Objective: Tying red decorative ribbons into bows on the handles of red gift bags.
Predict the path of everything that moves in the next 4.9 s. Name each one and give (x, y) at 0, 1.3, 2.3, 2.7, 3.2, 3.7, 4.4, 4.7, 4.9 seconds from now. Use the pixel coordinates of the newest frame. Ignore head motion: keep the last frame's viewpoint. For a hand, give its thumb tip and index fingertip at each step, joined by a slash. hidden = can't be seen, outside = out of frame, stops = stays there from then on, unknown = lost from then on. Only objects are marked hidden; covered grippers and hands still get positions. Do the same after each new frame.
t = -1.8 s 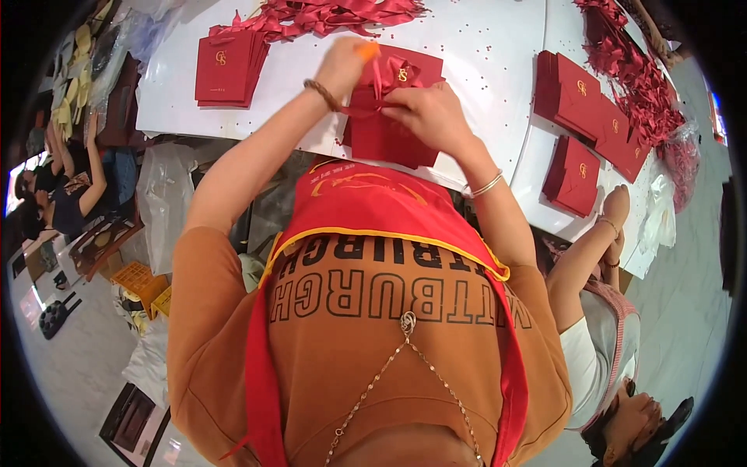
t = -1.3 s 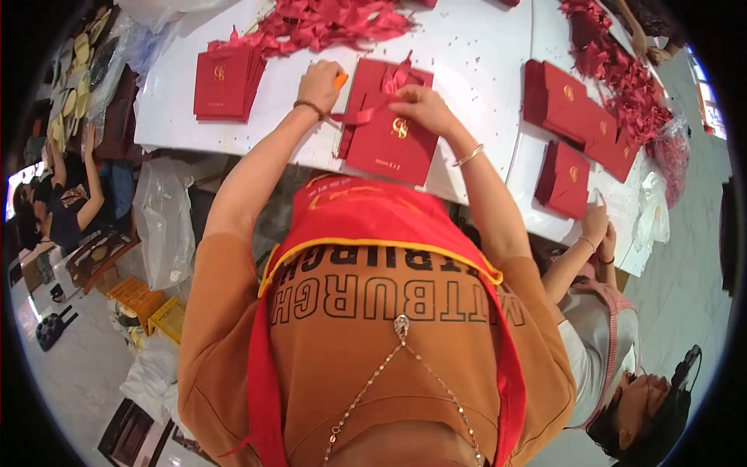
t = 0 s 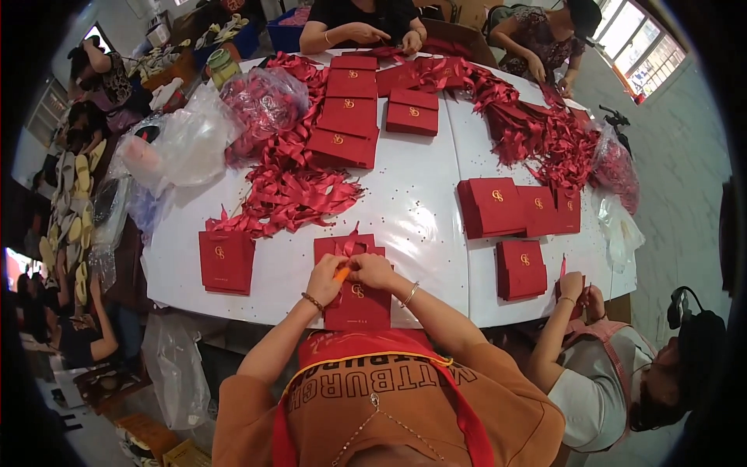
orange threading tool: (342, 274) (356, 280) (361, 284) (361, 286) stops
red gift bag with gold logo: (357, 294) (357, 303) (361, 308) (360, 306) (357, 311) (358, 311) (354, 313) stops
red satin ribbon: (347, 266) (364, 272) (368, 280) (366, 278) (368, 277) (363, 277) stops
left hand: (342, 268)/(345, 259) (356, 274)/(359, 267) (362, 278)/(363, 275) (362, 282)/(361, 272) (361, 282)/(361, 275) (360, 286)/(361, 273) (356, 283)/(356, 272) stops
right hand: (347, 278)/(351, 267) (366, 284)/(367, 273) (372, 283)/(374, 271) (370, 284)/(370, 276) (370, 285)/(367, 277) (369, 288)/(369, 275) (367, 291)/(361, 280) stops

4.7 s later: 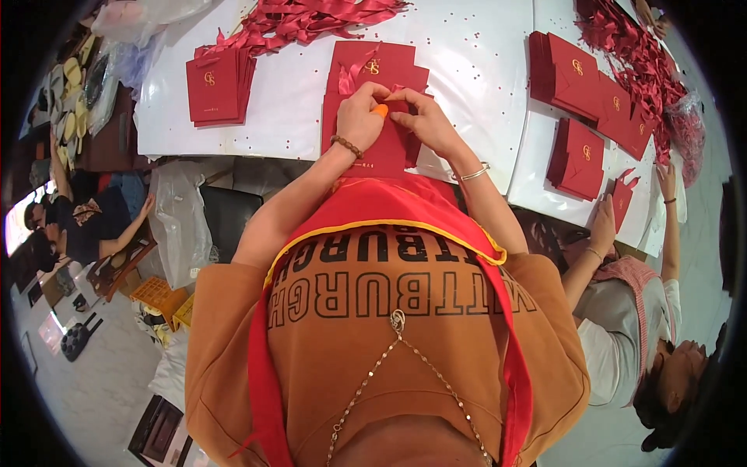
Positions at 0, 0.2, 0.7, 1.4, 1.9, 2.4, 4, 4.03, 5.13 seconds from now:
orange threading tool: (381, 111) (378, 113) (379, 91) (355, 65) (371, 86) (350, 36) (210, 69) (207, 69) (350, 69)
red gift bag with gold logo: (372, 141) (369, 138) (360, 143) (357, 140) (357, 143) (353, 136) (217, 87) (217, 87) (206, 88)
red gift bag with gold logo: (376, 65) (376, 65) (376, 65) (376, 65) (376, 65) (376, 65) (369, 77) (368, 77) (379, 107)
red satin ribbon: (388, 99) (383, 101) (337, 113) (348, 107) (361, 113) (362, 63) (219, 50) (218, 51) (210, 55)
left hand: (383, 109)/(384, 97) (384, 107)/(380, 98) (384, 99)/(371, 105) (363, 66)/(353, 68) (369, 86)/(371, 84) (359, 34)/(359, 40) (210, 68)/(203, 60) (211, 63)/(205, 55) (349, 59)/(358, 50)
right hand: (394, 117)/(388, 105) (393, 116)/(387, 103) (389, 117)/(392, 103) (394, 118)/(395, 101) (390, 117)/(394, 101) (382, 121)/(386, 98) (364, 86)/(387, 38) (365, 87)/(388, 39) (374, 119)/(395, 67)

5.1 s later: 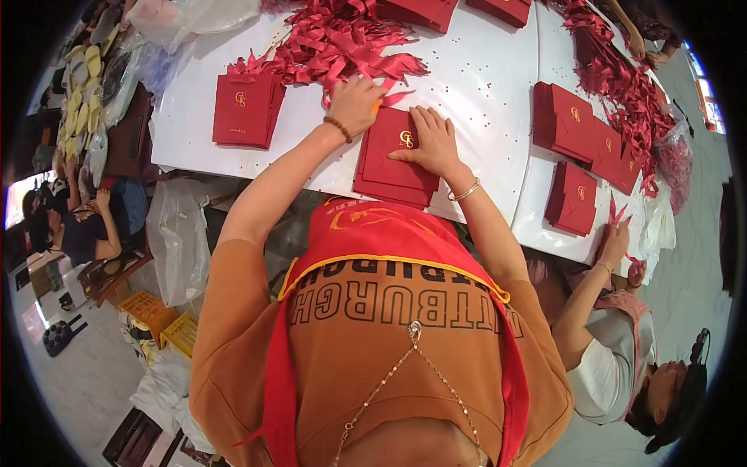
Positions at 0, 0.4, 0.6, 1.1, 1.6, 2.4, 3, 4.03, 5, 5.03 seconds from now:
orange threading tool: (376, 109) (423, 93) (422, 93) (302, 88) (342, 133) (384, 144) (386, 139) (400, 100) (390, 123) (394, 127)
red gift bag with gold logo: (400, 147) (402, 158) (402, 158) (402, 158) (400, 163) (400, 166) (399, 166) (393, 174) (397, 168) (398, 168)
red satin ribbon: hidden (408, 63) (405, 64) (345, 98) (357, 117) (369, 116) (373, 106) (365, 140) (395, 110) (399, 122)
left hand: (376, 99)/(384, 91) (420, 85)/(420, 79) (423, 89)/(422, 85) (321, 78)/(329, 72) (350, 130)/(355, 125) (382, 138)/(384, 134) (385, 138)/(386, 120) (399, 105)/(390, 112) (388, 115)/(393, 111) (393, 120)/(397, 115)

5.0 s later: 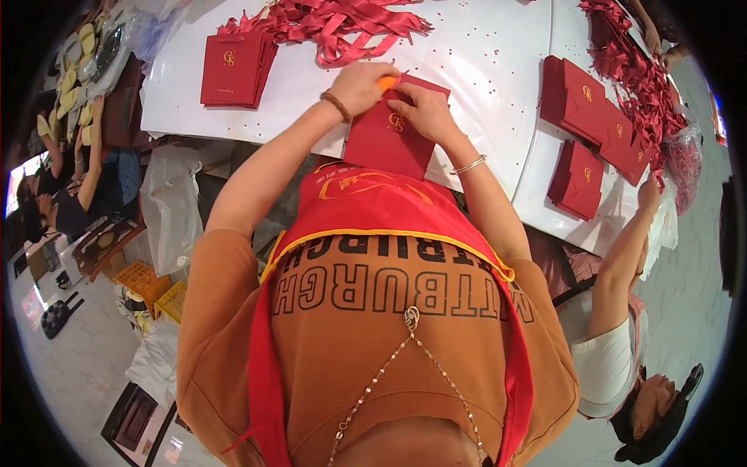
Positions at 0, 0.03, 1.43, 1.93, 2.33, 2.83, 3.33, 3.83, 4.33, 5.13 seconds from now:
orange threading tool: (386, 83) (390, 87) (405, 115) (409, 110) (406, 110) (403, 110) (398, 94) (396, 70) (380, 21) (360, 68)
red gift bag with gold logo: (392, 131) (393, 130) (391, 143) (394, 140) (394, 140) (386, 136) (377, 133) (377, 135) (372, 129) (403, 122)
red satin ribbon: (392, 70) (396, 83) (395, 82) (394, 79) (389, 78) (384, 73) (366, 117) (370, 127) (388, 57) (391, 78)
left hand: (384, 74)/(390, 71) (389, 80)/(394, 75) (408, 107)/(407, 103) (410, 106)/(409, 103) (408, 107)/(407, 104) (410, 107)/(404, 99) (401, 93)/(390, 93) (401, 77)/(397, 81) (386, 29)/(391, 33) (368, 69)/(355, 56)
right hand: (393, 103)/(398, 90) (394, 104)/(398, 90) (420, 116)/(425, 105) (418, 116)/(426, 104) (419, 113)/(419, 98) (414, 116)/(414, 98) (409, 119)/(414, 105) (406, 123)/(409, 106) (400, 131)/(403, 115) (456, 100)/(458, 95)

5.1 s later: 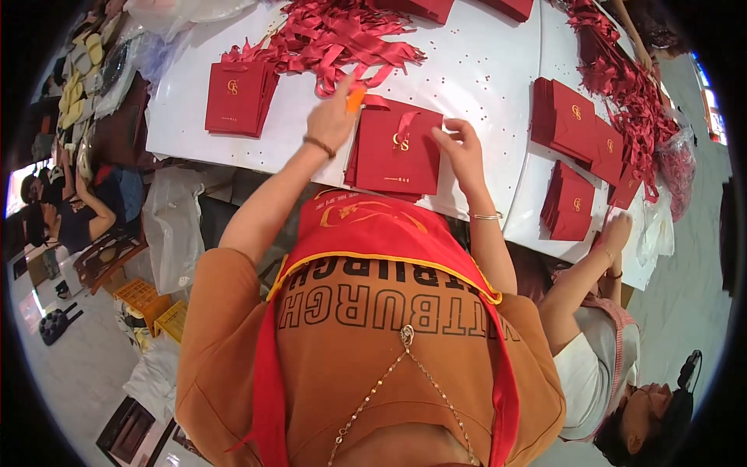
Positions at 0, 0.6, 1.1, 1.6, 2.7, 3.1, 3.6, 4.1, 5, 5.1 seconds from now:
orange threading tool: (356, 98) (319, 71) (345, 121) (373, 148) (388, 136) (382, 123) (381, 120) (340, 64) (376, 111) (372, 114)
red gift bag with gold logo: (398, 151) (398, 150) (398, 151) (404, 163) (401, 164) (398, 164) (394, 162) (395, 163) (384, 160) (384, 161)
red satin ribbon: (385, 107) (380, 105) (380, 102) (386, 108) (423, 103) (430, 108) (409, 108) (400, 110) (404, 97) (419, 99)
red satin ribbon: (330, 79) (338, 80) (344, 86) (349, 104) (355, 97) (351, 84) (364, 139) (358, 116) (362, 87) (359, 89)
left hand: (363, 99)/(351, 87) (325, 66)/(325, 61) (350, 115)/(361, 110) (377, 143)/(380, 137) (390, 128)/(390, 122) (384, 121)/(376, 114) (382, 124)/(376, 126) (351, 61)/(343, 63) (376, 105)/(386, 101) (376, 109)/(385, 107)
right hand: (447, 127)/(450, 123) (399, 140)/(396, 126) (402, 116)/(400, 107) (401, 123)/(406, 117) (395, 135)/(394, 122) (400, 138)/(405, 125) (392, 143)/(390, 131) (397, 140)/(399, 127) (382, 136)/(385, 120) (391, 139)/(393, 120)

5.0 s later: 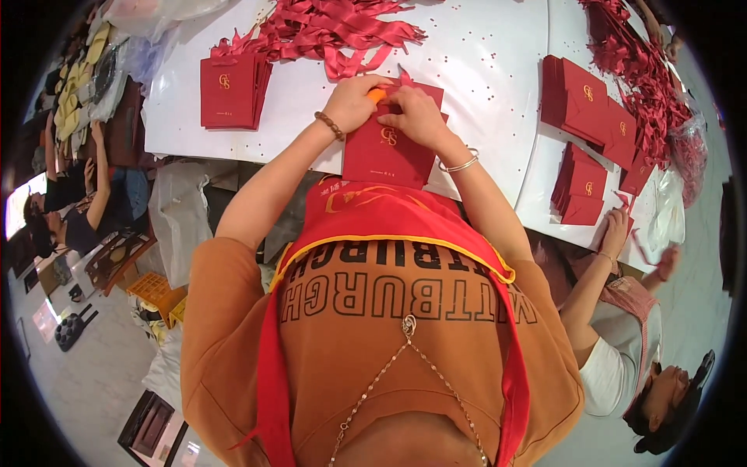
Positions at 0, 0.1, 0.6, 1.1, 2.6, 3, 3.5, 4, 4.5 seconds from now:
orange threading tool: (376, 95) (372, 97) (383, 101) (396, 136) (401, 127) (402, 132) (393, 113) (392, 87) (364, 86)
red gift bag with gold logo: (388, 145) (388, 145) (389, 145) (388, 151) (384, 151) (381, 151) (370, 156) (370, 151) (372, 148)
red satin ribbon: (405, 78) (421, 81) (410, 92) (405, 98) (405, 98) (405, 98) (399, 103) (395, 108) (389, 94)
red satin ribbon: (360, 70) (357, 72) (360, 75) (343, 125) (343, 133) (340, 130) (352, 153) (359, 147) (363, 146)
left hand: (376, 88)/(386, 83) (376, 93)/(386, 89) (390, 103)/(396, 97) (401, 130)/(397, 123) (403, 122)/(394, 124) (402, 125)/(397, 119) (393, 117)/(381, 122) (397, 87)/(392, 95) (374, 85)/(370, 77)
right hand: (384, 120)/(387, 103) (393, 122)/(395, 103) (409, 133)/(417, 112) (410, 131)/(419, 116) (414, 131)/(418, 116) (413, 136)/(409, 117) (407, 137)/(409, 121) (404, 138)/(408, 127) (406, 132)/(410, 120)

